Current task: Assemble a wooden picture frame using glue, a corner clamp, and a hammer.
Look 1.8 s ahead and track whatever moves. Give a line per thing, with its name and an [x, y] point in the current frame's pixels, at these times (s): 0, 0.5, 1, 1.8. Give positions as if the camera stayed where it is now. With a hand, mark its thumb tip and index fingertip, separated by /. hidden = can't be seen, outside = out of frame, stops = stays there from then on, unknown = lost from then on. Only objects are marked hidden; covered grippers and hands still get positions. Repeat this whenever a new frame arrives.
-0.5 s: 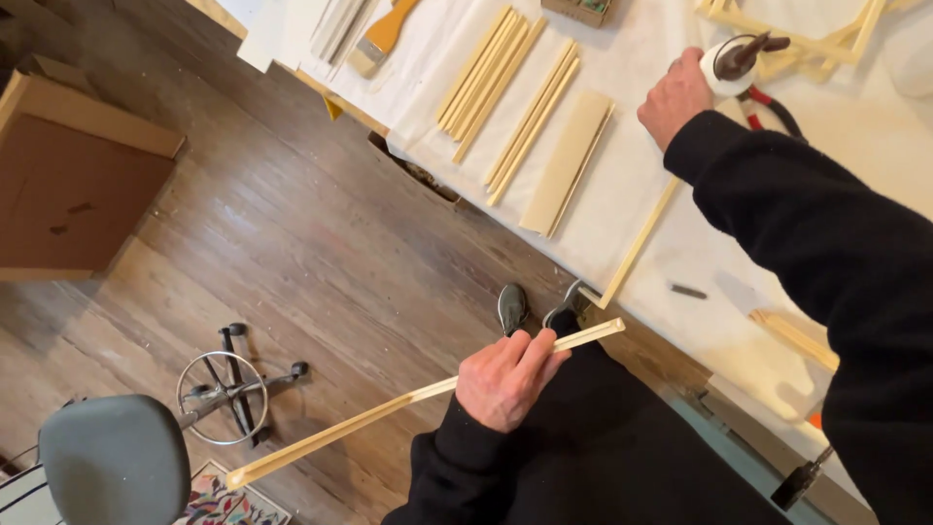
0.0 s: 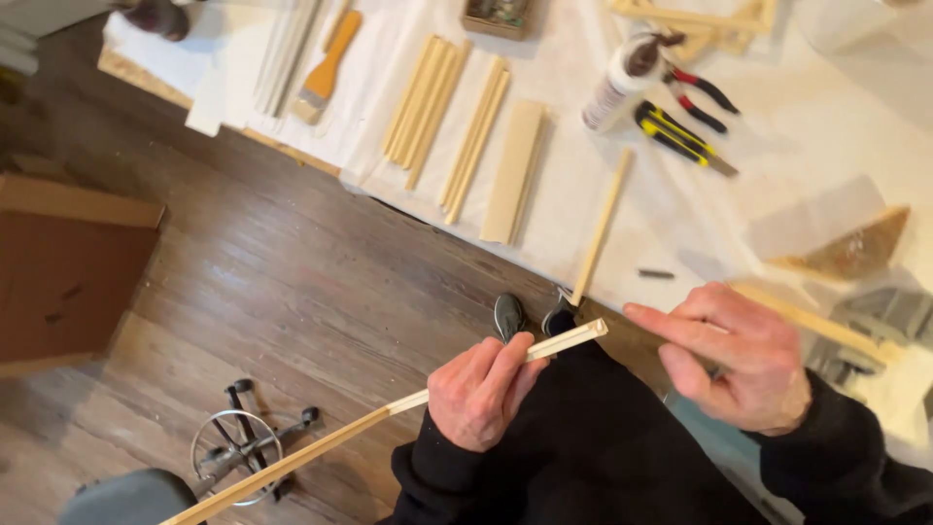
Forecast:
long wooden frame strip: [391, 408] [426, 387] [426, 390] [425, 402]
left hand: [541, 357]/[528, 334] [584, 356]/[573, 329] [595, 362]/[583, 335] [594, 368]/[582, 339]
right hand: [666, 330]/[637, 301] [720, 365]/[692, 338] [721, 363]/[689, 332] [719, 370]/[684, 337]

